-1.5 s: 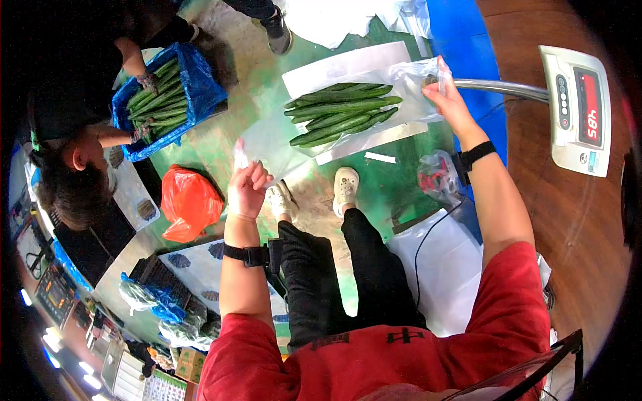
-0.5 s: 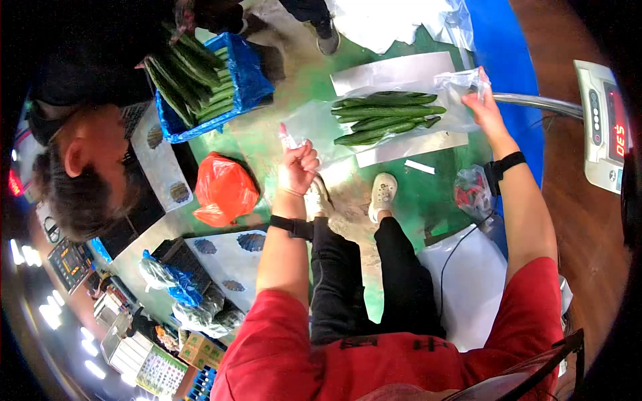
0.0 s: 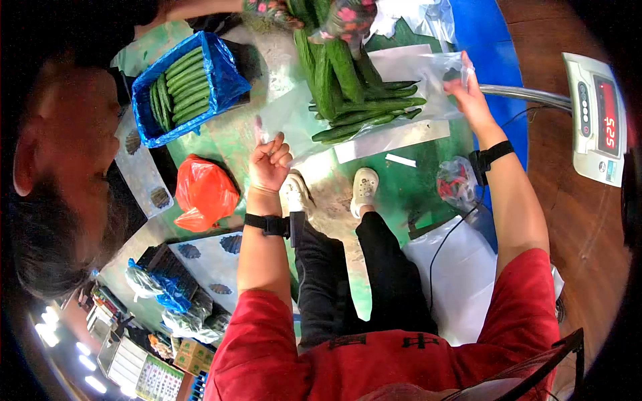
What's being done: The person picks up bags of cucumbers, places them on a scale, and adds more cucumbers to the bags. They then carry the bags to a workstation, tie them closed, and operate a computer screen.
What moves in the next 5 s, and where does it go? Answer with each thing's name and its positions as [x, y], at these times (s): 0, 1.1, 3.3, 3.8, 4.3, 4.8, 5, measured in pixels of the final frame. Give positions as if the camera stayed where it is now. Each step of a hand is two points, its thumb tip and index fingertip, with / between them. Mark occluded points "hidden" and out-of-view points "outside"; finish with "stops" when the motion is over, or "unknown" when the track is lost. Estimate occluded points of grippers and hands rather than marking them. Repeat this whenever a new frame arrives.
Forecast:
clear plastic bag of cucumbers: [363, 110] [375, 124] [355, 109] stops
clear plastic cucumber bag: hidden hidden [302, 261] [290, 256] [282, 224] [229, 162] [233, 141]
left hand: [270, 141]/[267, 124] [313, 164]/[302, 144] [243, 270]/[239, 268] [206, 236]/[198, 240] [193, 234]/[194, 225] [192, 183]/[191, 178] [218, 152]/[202, 149]
right hand: [446, 82]/[461, 54] [458, 129]/[470, 115] [454, 278]/[457, 262] [389, 271]/[383, 276] [481, 212]/[493, 204] [598, 163]/[594, 162] [511, 138]/[526, 129]

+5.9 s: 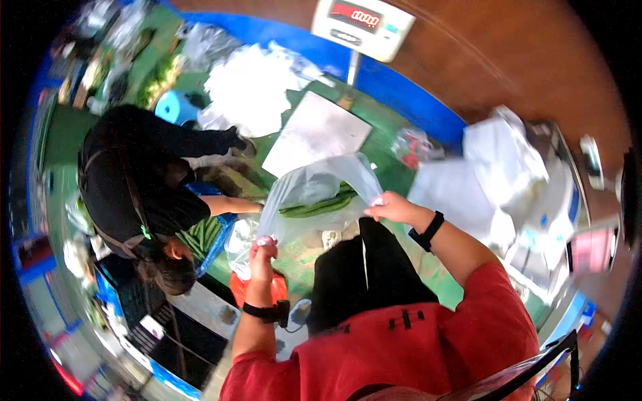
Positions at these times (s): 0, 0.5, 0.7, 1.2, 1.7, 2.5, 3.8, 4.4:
clear plastic bag of cucumbers: [319, 198] [451, 345] [483, 372] outside [572, 356] [574, 318] [563, 299] [564, 298]
left hand: [269, 242]/[272, 243] [400, 349]/[401, 348] [467, 370]/[466, 368] unknown
right hand: [369, 213]/[381, 216] [484, 370]/[474, 372] [498, 391]/[498, 387] unknown

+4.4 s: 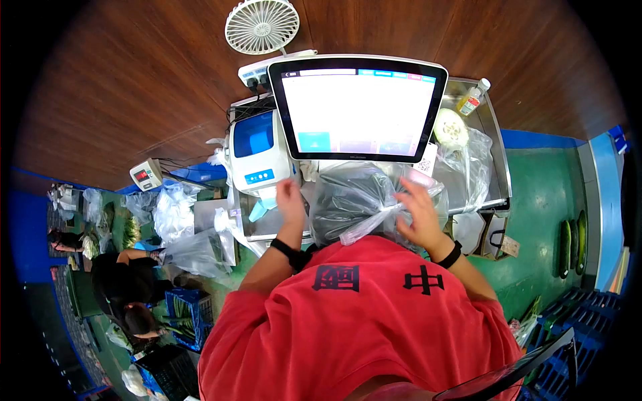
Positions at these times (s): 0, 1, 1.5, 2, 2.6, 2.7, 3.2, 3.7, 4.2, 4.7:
clear plastic bag of cucumbers: [369, 204] [372, 202] [363, 240] [353, 362] outside outside outside outside outside hidden
left hand: [294, 182]/[290, 180] [337, 222]/[341, 200] [338, 299]/[331, 289] [402, 373]/[402, 370] outside outside outside outside outside outside/[155, 399]
right hand: [403, 213]/[400, 196] [401, 234]/[398, 201] [398, 232]/[393, 224] [364, 322]/[355, 318] outside outside outside outside outside outside

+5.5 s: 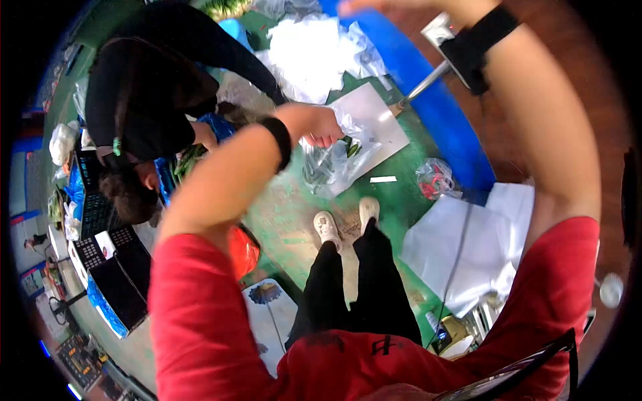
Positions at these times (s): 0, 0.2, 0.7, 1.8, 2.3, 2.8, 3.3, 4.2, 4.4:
clear plastic cucumber bag: [336, 158] [336, 139] [343, 150] [346, 145] [347, 135] [354, 130] stops
left hand: [342, 136]/[330, 141] [343, 145]/[325, 144] [343, 190]/[336, 185] [268, 174]/[275, 168] [312, 157]/[312, 150] [329, 165]/[325, 159] [329, 163]/[309, 159] [324, 172]/[307, 169] [318, 173]/[305, 169]
right hand: [350, 45]/[351, 27] [344, 115]/[352, 81] [363, 105]/[359, 109] [368, 114]/[361, 99] [398, 103]/[391, 85] [397, 119]/[398, 116] [438, 91]/[450, 90] [471, 78]/[474, 82] [485, 71]/[487, 74]

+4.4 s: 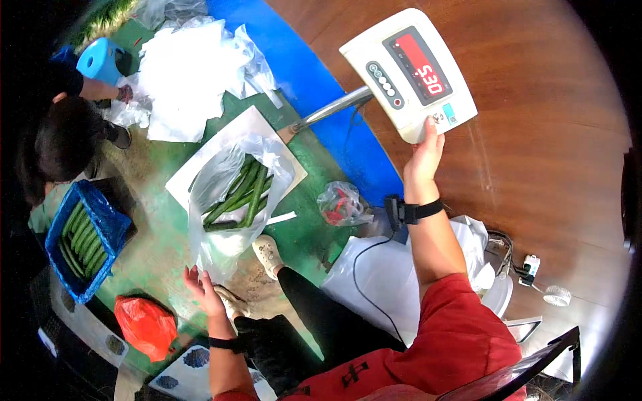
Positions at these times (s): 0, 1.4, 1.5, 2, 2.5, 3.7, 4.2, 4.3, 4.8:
clear plastic cucumber bag: [238, 195] outside outside outside outside [493, 384] [474, 367] [477, 367] [479, 370]
left hand: [204, 271]/[188, 265] outside outside outside outside [503, 379]/[507, 372] [478, 380]/[473, 380] [475, 376]/[471, 376] [464, 332]/[459, 327]
right hand: [434, 118]/[431, 115] outside outside outside outside [495, 380]/[497, 377] [475, 356]/[476, 356] [480, 360]/[482, 359] [491, 361]/[494, 360]

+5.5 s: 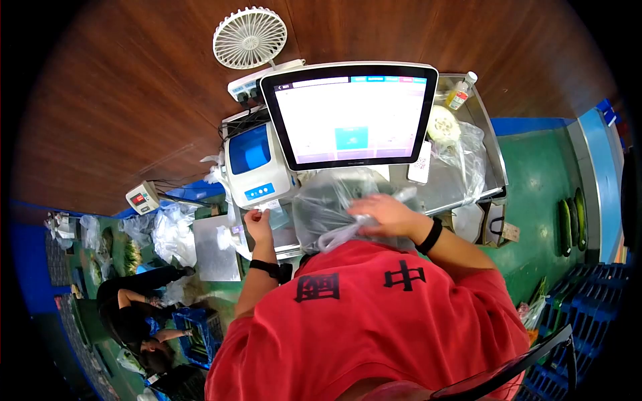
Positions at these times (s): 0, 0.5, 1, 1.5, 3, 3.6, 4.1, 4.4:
clear plastic cucumber bag: [351, 209] [359, 210] [360, 212] [359, 207] outside outside outside outside
left hand: [264, 206]/[258, 208] [263, 202]/[266, 204] [286, 195]/[283, 192] [329, 221]/[333, 206] [422, 387]/[421, 383] [431, 363]/[431, 360] outside outside
right hand: [368, 224]/[354, 205] [369, 237]/[356, 218] [366, 238]/[355, 217] [371, 229]/[366, 210] outside outside outside outside

